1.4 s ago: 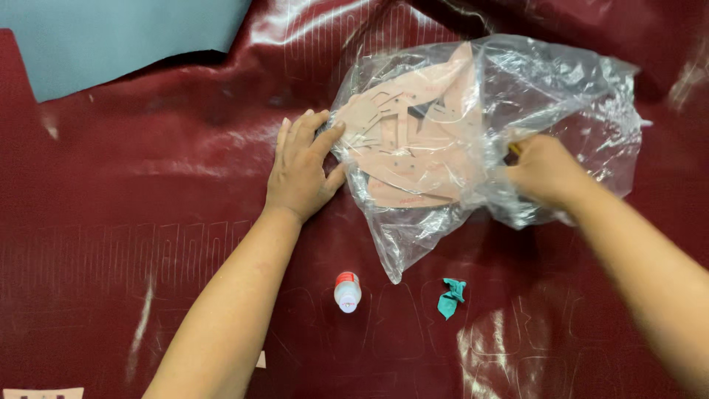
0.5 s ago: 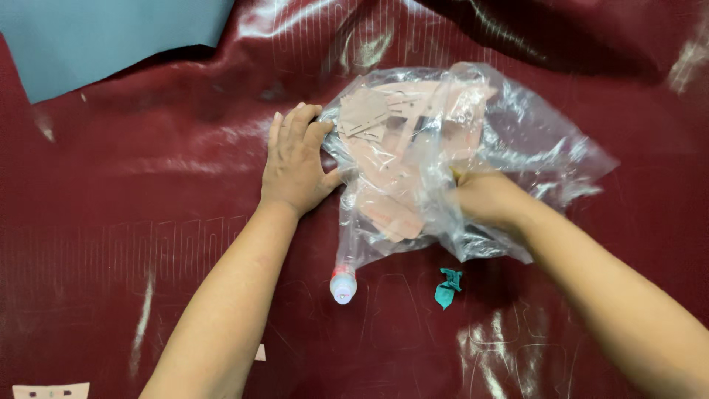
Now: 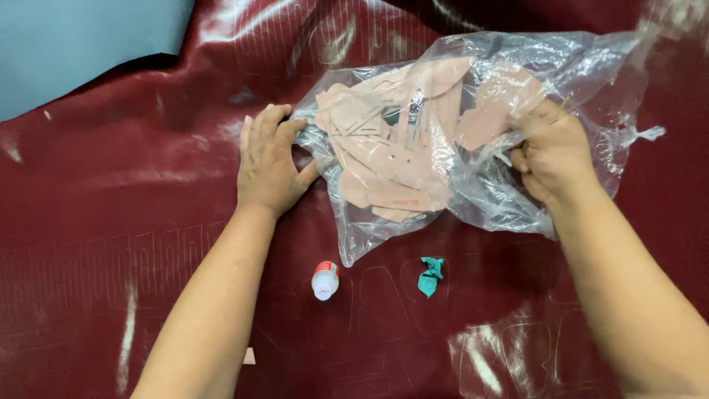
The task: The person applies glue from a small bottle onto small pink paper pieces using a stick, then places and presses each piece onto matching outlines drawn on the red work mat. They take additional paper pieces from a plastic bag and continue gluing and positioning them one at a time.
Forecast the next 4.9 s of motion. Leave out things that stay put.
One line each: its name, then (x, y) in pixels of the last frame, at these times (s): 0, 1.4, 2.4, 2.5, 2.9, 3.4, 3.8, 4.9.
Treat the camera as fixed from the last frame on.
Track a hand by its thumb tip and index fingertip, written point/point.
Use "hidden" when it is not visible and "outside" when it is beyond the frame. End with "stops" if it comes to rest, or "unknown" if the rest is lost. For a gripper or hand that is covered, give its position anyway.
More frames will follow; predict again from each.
clear plastic bag of pink paper pieces: (465, 133) (454, 143) (452, 156) (453, 156) (455, 156) (449, 161) (450, 153) (386, 168)
left hand: (331, 158)/(308, 110) (337, 157)/(304, 108) (336, 165)/(306, 101) (339, 167)/(307, 101) (337, 167)/(309, 99) (339, 166)/(309, 103) (336, 163)/(310, 103) (177, 195)/(156, 166)
right hand: (511, 103)/(504, 104) (489, 124)/(486, 115) (426, 186)/(422, 171) (426, 180)/(425, 167) (427, 179)/(412, 161) (417, 216)/(402, 163) (409, 205)/(405, 157) (565, 209)/(569, 197)

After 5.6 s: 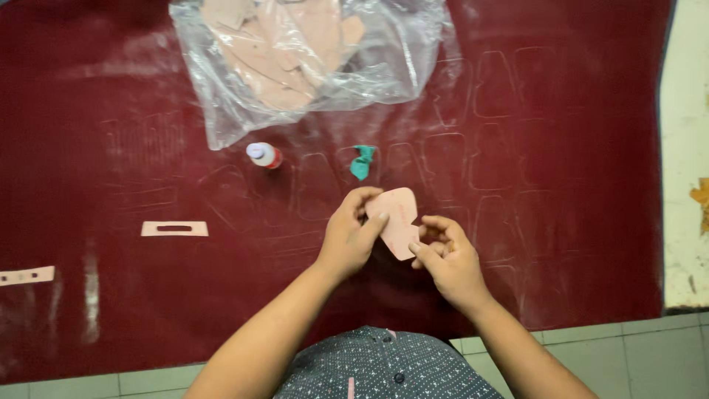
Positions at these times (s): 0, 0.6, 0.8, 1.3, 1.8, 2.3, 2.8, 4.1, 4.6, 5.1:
notched pink paper template: (397, 219) (374, 222) (327, 228) (247, 220) (368, 233) (500, 171) (452, 147) (403, 118) stops
small teal cloth scrap: (362, 162) (362, 162) (362, 162) (349, 177) (351, 200) (353, 225) stops
left hand: (384, 215)/(382, 191) (339, 234)/(331, 213) (319, 234)/(296, 212) (232, 215)/(210, 202) (351, 229)/(343, 211) (409, 230)/(406, 205) (419, 219)/(419, 194) (394, 122)/(406, 92) (397, 138)/(403, 102) (398, 147)/(403, 109)
right hand: (415, 246)/(421, 222) (399, 229)/(390, 215) (346, 243)/(337, 230) (361, 177)/(362, 166) (398, 222)/(393, 203) (522, 150)/(517, 136) (475, 137)/(473, 126) (425, 156)/(421, 141) unknown

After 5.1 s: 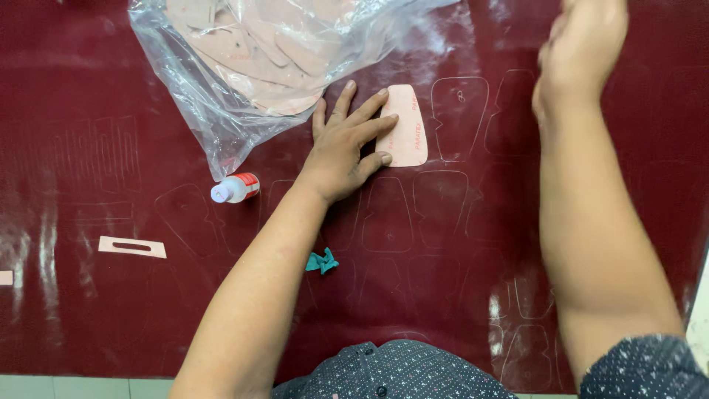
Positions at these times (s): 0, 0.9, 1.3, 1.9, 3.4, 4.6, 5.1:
notched pink paper template: (402, 126) (407, 126) (406, 126) (406, 125) (407, 127) (406, 109) (402, 122)
thin gold stick: hidden hidden hidden hidden hidden (378, 153) (386, 121)
left hand: (393, 161)/(403, 115) (391, 153)/(403, 114) (387, 150)/(403, 114) (387, 148)/(403, 113) (390, 160)/(408, 134) (437, 201)/(447, 172) (430, 174)/(426, 139)
right hand: outside (439, 173)/(432, 154) (438, 172)/(431, 153) (439, 173)/(430, 152) (433, 179)/(432, 152) (379, 143)/(385, 140) (396, 116)/(401, 115)

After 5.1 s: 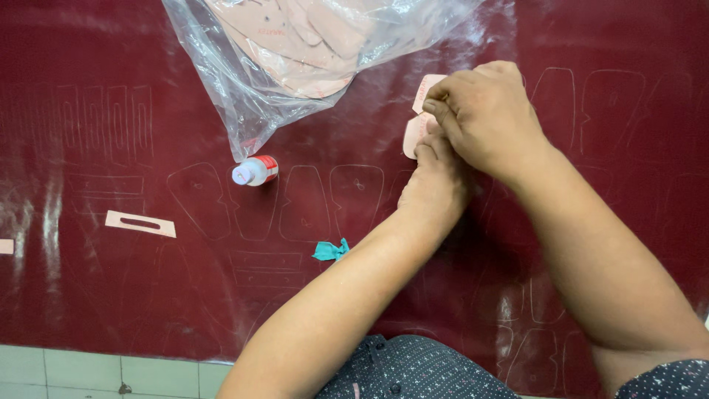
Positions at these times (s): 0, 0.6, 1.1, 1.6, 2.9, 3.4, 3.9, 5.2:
notched pink paper template: (425, 114) (436, 110) (438, 117) (437, 118) (441, 241) (438, 241) (410, 272) (410, 272)
thin gold stick: (414, 111) (429, 66) (477, 131) (468, 167) (464, 149) (461, 148) (417, 183) (378, 218)
small teal cloth scrap: (330, 250) (330, 250) (330, 250) (330, 250) (330, 250) (330, 250) (330, 250) (352, 249)
left hand: (451, 170)/(449, 133) (436, 151)/(436, 141) (421, 145)/(427, 139) (407, 144)/(423, 143) (404, 294)/(416, 275) (404, 292)/(412, 277) (397, 301)/(400, 284) (275, 189)/(245, 131)
right hand: (425, 106)/(430, 106) (426, 55)/(433, 57) (473, 128)/(481, 128) (457, 168)/(462, 164) (462, 148)/(454, 144) (458, 148)/(451, 143) (402, 197)/(420, 160) (366, 229)/(372, 218)

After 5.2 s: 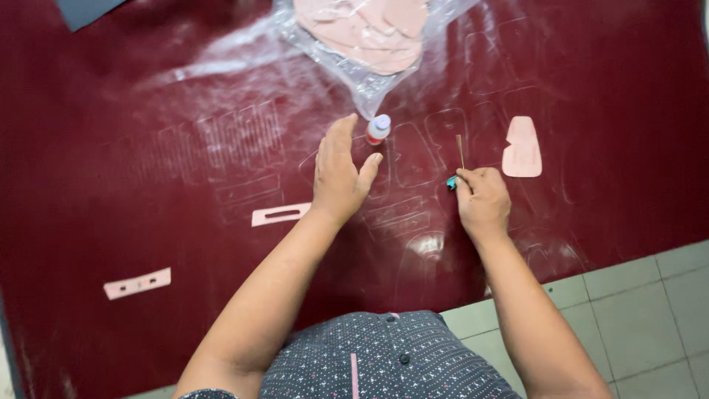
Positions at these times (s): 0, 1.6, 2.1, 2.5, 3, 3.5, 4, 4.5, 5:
notched pink paper template: (522, 147) (514, 139) outside outside outside hidden hidden hidden hidden
small white bottle with red label: (379, 130) (342, 271) (345, 285) (311, 291) (307, 285) (298, 274) (301, 262) (300, 250) (303, 237)
small teal cloth scrap: (452, 183) (554, 148) outside (337, 243) (359, 249) (335, 253) (332, 254) (327, 251) (326, 243)
left hand: (378, 156)/(352, 112) (352, 285)/(341, 254) (357, 298)/(342, 266) (328, 304)/(328, 268) (328, 292)/(316, 258) (312, 282)/(298, 253) (297, 270)/(300, 242) (292, 260)/(300, 233) (294, 248)/(301, 224)
right hand: (451, 171)/(453, 161) (517, 133)/(538, 129) outside (350, 233)/(341, 223) (356, 249)/(358, 247) (353, 250)/(339, 234) (343, 251)/(335, 235) (336, 244)/(325, 236) (329, 247)/(321, 233)

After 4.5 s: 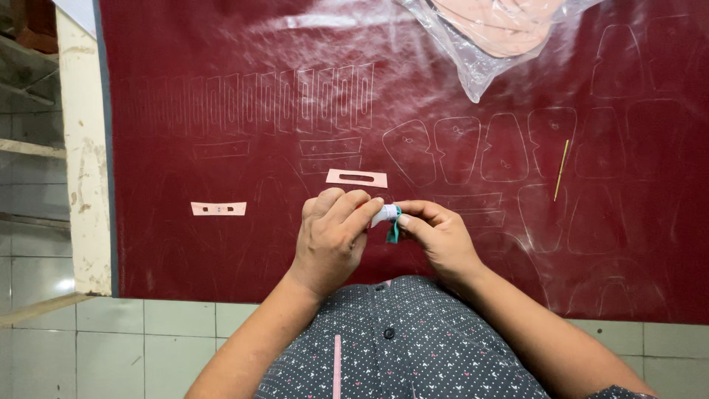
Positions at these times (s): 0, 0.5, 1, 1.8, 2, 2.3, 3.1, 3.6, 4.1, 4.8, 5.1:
small white bottle with red label: (380, 215) (383, 206) (383, 199) (337, 207) stops
small teal cloth scrap: (395, 224) (396, 218) (395, 217) (421, 137) (397, 157) (388, 148) (380, 157) (387, 154) (396, 168) (409, 187) (397, 171)
left hand: (364, 223)/(380, 199) (369, 213)/(382, 191) (369, 208)/(382, 187) (355, 213)/(336, 190) stops
right hand: (405, 220)/(394, 209) (397, 221)/(391, 206) (398, 214)/(389, 203) (418, 132)/(421, 131) (408, 141)/(409, 138) (403, 142)/(404, 138) (394, 151)/(391, 146) (398, 160)/(392, 154) (403, 173)/(396, 167) (415, 190)/(412, 183) (405, 178)/(405, 173)

